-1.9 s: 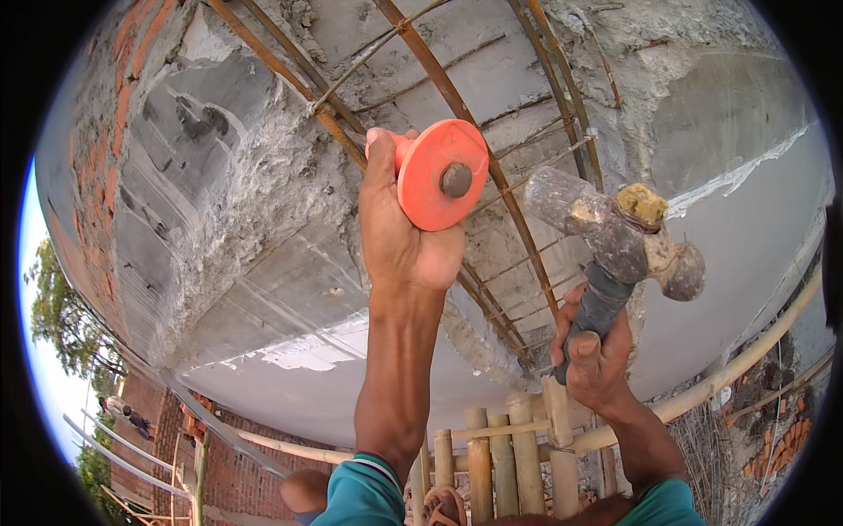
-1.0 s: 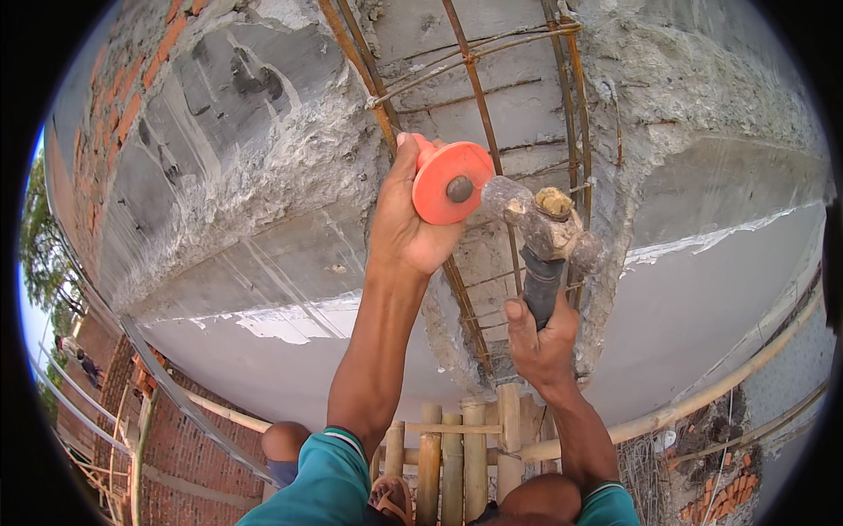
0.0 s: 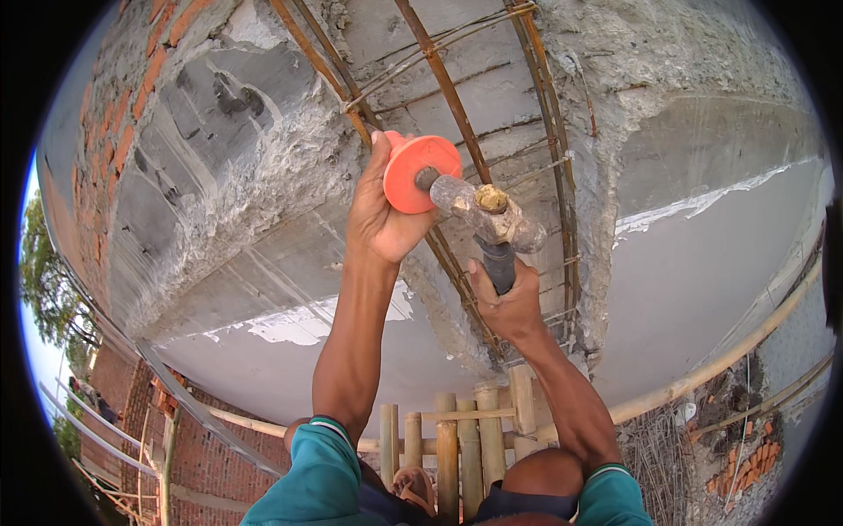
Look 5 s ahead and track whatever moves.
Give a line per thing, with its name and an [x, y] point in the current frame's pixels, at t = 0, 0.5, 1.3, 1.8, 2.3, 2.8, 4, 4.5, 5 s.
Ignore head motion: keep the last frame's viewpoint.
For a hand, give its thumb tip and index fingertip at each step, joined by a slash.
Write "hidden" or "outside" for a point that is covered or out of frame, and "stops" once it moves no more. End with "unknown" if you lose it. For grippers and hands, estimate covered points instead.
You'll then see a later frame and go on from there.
steel chisel with orange hand guard: [415, 168] [413, 166] [421, 203] [431, 150] [422, 137] [413, 148] [407, 153] [400, 150] [415, 153]
ball-peen hammer with black wrapped handle: [497, 250] [583, 346] [515, 250] [595, 261] [613, 283] [522, 237] [604, 330] [486, 234] [576, 270]
left hand: [378, 138]/[397, 140] [363, 142]/[392, 140] [388, 156]/[416, 168] [383, 106]/[400, 114] [368, 104]/[384, 105] [367, 111]/[385, 113] [359, 113]/[384, 115] [360, 117]/[383, 118] [384, 125]/[407, 127]
right hand: [476, 286]/[501, 276] [513, 308]/[509, 303] [493, 291]/[488, 322] [570, 297]/[544, 306] [577, 289]/[550, 268] [485, 282]/[495, 283] [562, 341]/[528, 311] [479, 280]/[488, 289] [531, 288]/[520, 309]

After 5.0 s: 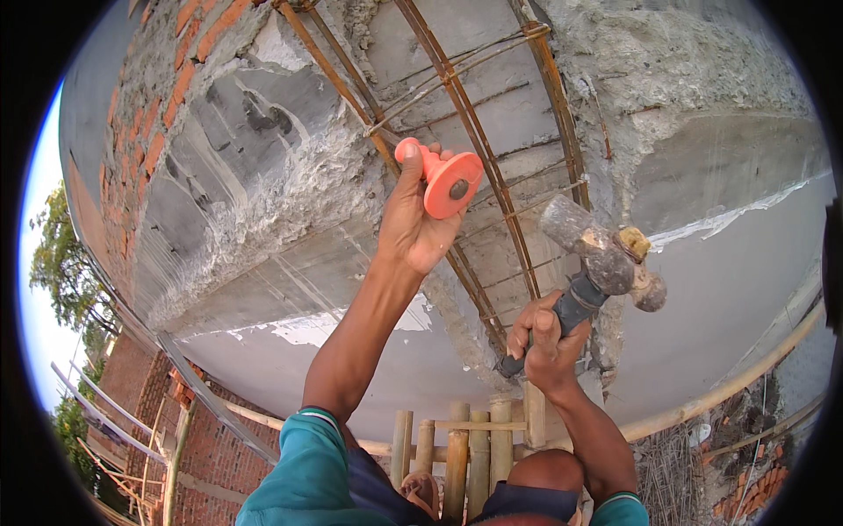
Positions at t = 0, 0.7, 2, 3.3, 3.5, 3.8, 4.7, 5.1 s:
steel chisel with orange hand guard: [436, 174] [432, 137] [274, 27] [289, 43] [275, 10] outside outside outside
ball-peen hammer with black wrapped handle: [585, 292] [650, 194] [502, 207] [612, 9] [576, 11] [698, 60] outside outside
left hand: [406, 146]/[428, 148] [406, 98]/[435, 112] [312, 26]/[274, 59] [291, 25]/[295, 30] [313, 2]/[306, 18] outside outside outside
right hand: [539, 308]/[530, 326] [662, 230]/[613, 226] [473, 255]/[502, 249] outside/[589, 42] [558, 1]/[589, 56] [686, 59]/[673, 116] outside/[674, 18] outside/[659, 32]

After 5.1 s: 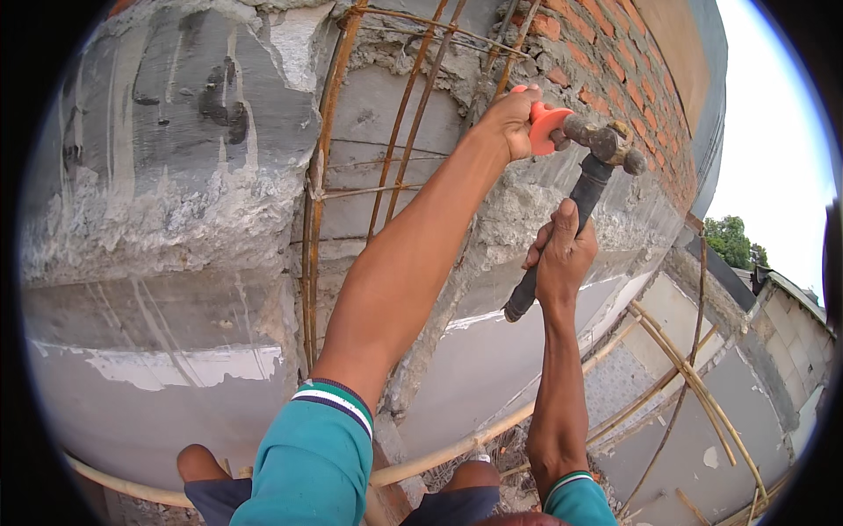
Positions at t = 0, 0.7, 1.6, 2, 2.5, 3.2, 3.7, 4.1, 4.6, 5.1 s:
steel chisel with orange hand guard: [540, 122] [530, 110] [549, 122] [552, 104] [529, 254] [329, 314] [383, 306] [383, 315] [392, 312] [351, 332]
ball-peen hammer with black wrapped handle: [584, 197] [584, 207] [620, 277] [599, 242] [599, 342] [458, 353] [425, 344] [428, 342] [458, 353] [443, 361]
left hand: [533, 84]/[535, 87] [517, 78]/[524, 87] [542, 86]/[549, 92] [533, 66]/[553, 75] [543, 227]/[540, 246] [354, 318]/[343, 312] [395, 318]/[373, 297] [393, 327]/[371, 306] [400, 324]/[373, 309] [379, 321]/[358, 298]
right hand: [563, 205]/[551, 225] [571, 208]/[550, 232] [610, 266]/[580, 265] [586, 207]/[562, 231] [607, 337]/[572, 335] [452, 350]/[442, 367] [416, 335]/[416, 355] [424, 339]/[417, 358] [455, 351]/[446, 366] [427, 370]/[432, 379]

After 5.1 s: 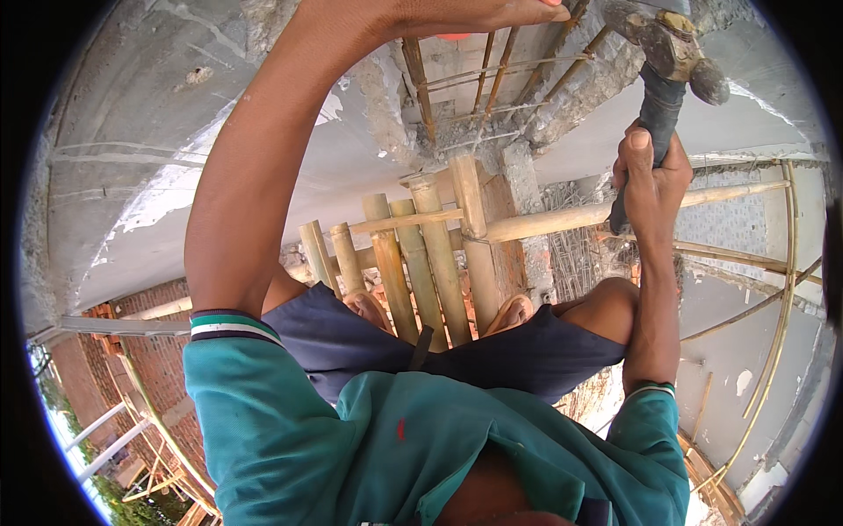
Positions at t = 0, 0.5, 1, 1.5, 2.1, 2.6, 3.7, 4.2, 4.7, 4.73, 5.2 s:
steel chisel with orange hand guard: [494, 18] [460, 31] [486, 11] [490, 12] [505, 12] outside hidden hidden hidden hidden hidden
ball-peen hammer with black wrapped handle: [659, 118] [677, 128] [649, 139] [608, 128] [613, 125] [702, 176] [811, 188] hidden hidden [802, 211] [796, 278]
left hand: [561, 5]/outside [532, 10]/outside [516, 40]/outside [526, 43]/outside [546, 39]/outside unknown
right hand: [634, 126]/[626, 137] [662, 140]/[640, 144] [634, 152]/[617, 157] [612, 162]/[602, 166] [609, 156]/[600, 160] [691, 210]/[656, 181] unknown

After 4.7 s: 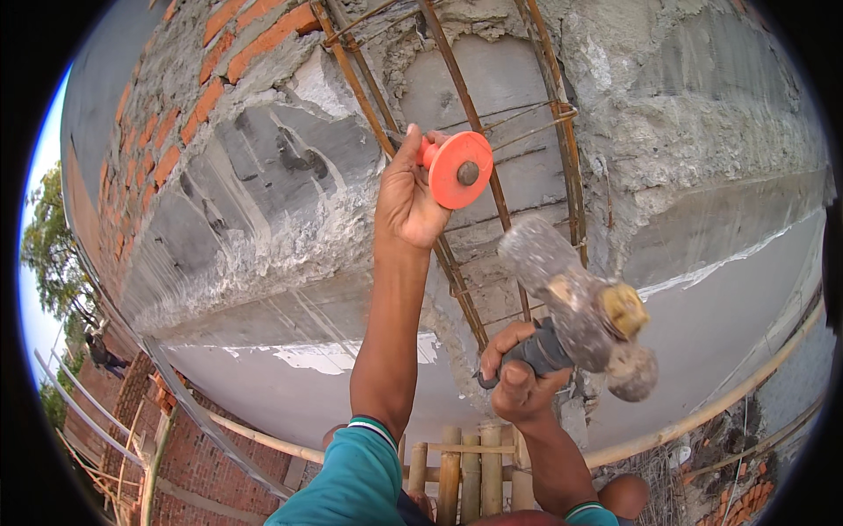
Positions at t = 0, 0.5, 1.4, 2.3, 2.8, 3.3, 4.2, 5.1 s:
steel chisel with orange hand guard: [447, 163] [444, 164] [447, 155] [442, 261] [469, 205] [443, 194] [312, 401] [328, 413]
ball-peen hammer with black wrapped handle: [556, 342] [625, 374] [606, 355] [616, 336] [635, 339] [648, 336] [572, 313] [543, 321]
left hand: [405, 127]/[419, 135] [410, 132]/[434, 133] [409, 129]/[433, 127] [426, 224]/[454, 235] [429, 154]/[452, 160] [412, 154]/[441, 169] [294, 392]/[300, 398] [313, 399]/[318, 406]
right hand: [513, 358]/[508, 331] [605, 333]/[554, 320] [566, 363]/[540, 355] [598, 368]/[561, 349] [626, 373]/[588, 344] [644, 365]/[629, 307] [554, 283]/[560, 283] [528, 289]/[545, 290]

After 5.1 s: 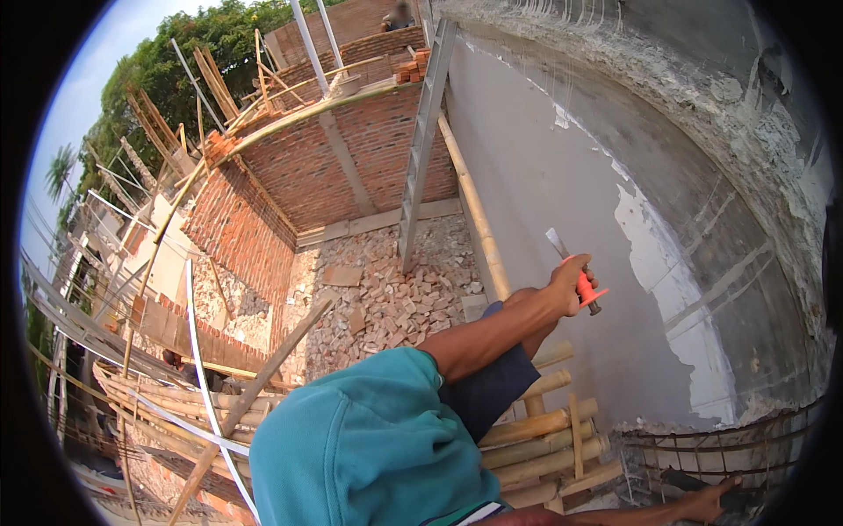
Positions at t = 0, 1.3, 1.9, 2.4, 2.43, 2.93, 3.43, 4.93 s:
steel chisel with orange hand guard: [581, 281] [584, 285] [582, 285] [583, 286] [583, 286] [593, 290] [604, 294] [587, 296]
ball-peen hammer with black wrapped handle: [715, 494] [715, 486] [720, 493] [718, 491] [719, 491] [721, 482] [719, 473] [707, 487]
left hand: [589, 256]/[583, 265] [587, 258]/[584, 267] [588, 261]/[585, 270] [588, 262]/[585, 270] [587, 262]/[585, 270] [598, 267]/[595, 267] [607, 272]/[603, 273] [599, 269]/[597, 281]

